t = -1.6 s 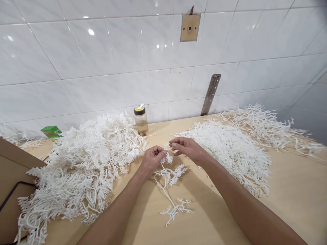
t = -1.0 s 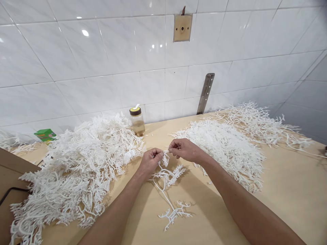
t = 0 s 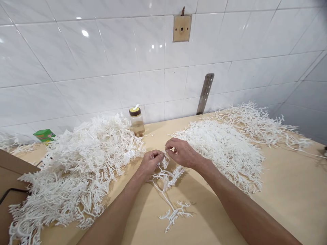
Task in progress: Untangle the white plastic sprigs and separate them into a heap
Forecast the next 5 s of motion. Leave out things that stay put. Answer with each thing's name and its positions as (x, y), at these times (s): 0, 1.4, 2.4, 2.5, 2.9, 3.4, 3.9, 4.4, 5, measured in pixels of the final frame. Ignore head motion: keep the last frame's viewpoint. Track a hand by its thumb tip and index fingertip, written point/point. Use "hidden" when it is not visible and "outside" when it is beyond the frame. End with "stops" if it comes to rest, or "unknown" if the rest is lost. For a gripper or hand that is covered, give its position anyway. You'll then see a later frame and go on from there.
white branching plastic sprig: (166, 183) (168, 184) (169, 184) (169, 184) (171, 186) (173, 184) stops
right hand: (170, 150)/(167, 153) (167, 151)/(164, 152) (166, 152)/(166, 156) (167, 152)/(165, 156) (176, 144)/(175, 145) (165, 152)/(164, 154) (167, 152)/(166, 155) (170, 146)/(169, 148) (166, 154)/(165, 157)

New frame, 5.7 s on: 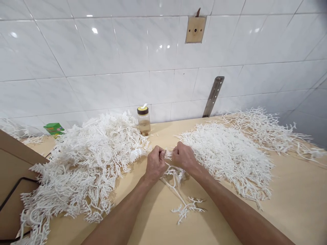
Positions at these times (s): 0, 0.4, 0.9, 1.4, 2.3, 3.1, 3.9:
white branching plastic sprig: (176, 182) (179, 181) (180, 184) (180, 183) (188, 184) (183, 182) (183, 184)
right hand: (177, 152)/(176, 154) (181, 143)/(180, 145) (172, 154)/(172, 157) (172, 153)/(171, 156) (175, 151)/(175, 154) (173, 151)/(174, 155) (179, 147)/(177, 151)

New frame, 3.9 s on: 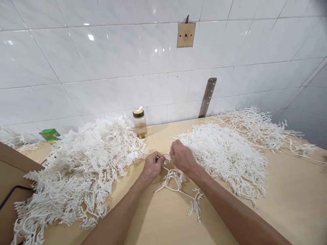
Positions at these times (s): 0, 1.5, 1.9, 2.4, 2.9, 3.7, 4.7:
white branching plastic sprig: (179, 185) (179, 184) (180, 185) (179, 182) (181, 184) (178, 177) (183, 181)
left hand: (166, 158)/(164, 161) (164, 155)/(164, 159) (164, 156)/(164, 160) (165, 153)/(164, 156) (166, 154)/(165, 154) (166, 152)/(163, 158) (169, 156)/(168, 160)
right hand: (175, 148)/(173, 152) (167, 153)/(167, 156) (169, 154)/(168, 158) (178, 144)/(177, 145) (169, 154)/(168, 155) (167, 152)/(166, 151) (169, 153)/(172, 158)

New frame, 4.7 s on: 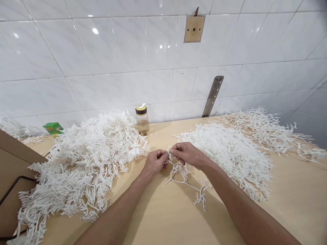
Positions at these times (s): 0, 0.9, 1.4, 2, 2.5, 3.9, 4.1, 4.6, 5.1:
white branching plastic sprig: (184, 179) (184, 179) (181, 178) (183, 181) (185, 183) (179, 179) (178, 179) (176, 178) (176, 180)
left hand: (171, 153)/(169, 158) (168, 154)/(166, 151) (168, 155)/(168, 155) (168, 152)/(165, 156) (169, 155)/(166, 159) (166, 149)/(164, 155) stops
right hand: (171, 151)/(173, 156) (169, 154)/(168, 155) (171, 153)/(171, 155) (171, 153)/(172, 156) (171, 155)/(172, 160) (170, 151)/(167, 153) (171, 153)/(167, 153) (168, 152)/(166, 154) (168, 154)/(168, 155)

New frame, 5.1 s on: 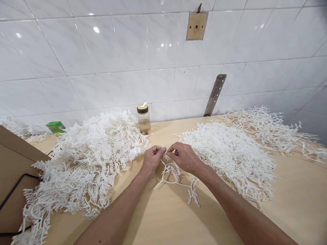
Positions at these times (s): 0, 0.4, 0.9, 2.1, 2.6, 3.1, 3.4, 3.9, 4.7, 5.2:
white branching plastic sprig: (177, 179) (178, 180) (179, 177) (186, 179) (189, 179) (186, 179) (183, 178) (182, 179) (180, 173) (182, 176)
right hand: (170, 153)/(169, 154) (171, 152)/(170, 155) (183, 144)/(182, 145) (172, 150)/(169, 152) (172, 150)/(170, 152) (171, 151)/(169, 153) (170, 151)/(168, 154) (170, 154)/(168, 159) (184, 142)/(180, 141) (168, 153)/(168, 157)

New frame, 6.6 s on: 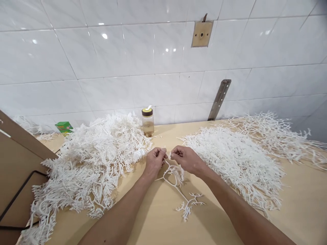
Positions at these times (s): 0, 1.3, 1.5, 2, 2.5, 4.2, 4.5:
white branching plastic sprig: (177, 181) (175, 181) (176, 181) (178, 182) (179, 182) (177, 169) (178, 167)
left hand: (167, 148)/(166, 156) (169, 148)/(168, 154) (167, 147)/(167, 155) (171, 154)/(171, 155) (172, 153)/(173, 156) (158, 143)/(162, 151) (161, 145)/(163, 152)
right hand: (173, 155)/(172, 158) (164, 156)/(170, 162) (166, 156)/(170, 160) (172, 159)/(174, 164) (171, 158)/(176, 165) (176, 153)/(178, 153) (179, 149)/(181, 150)

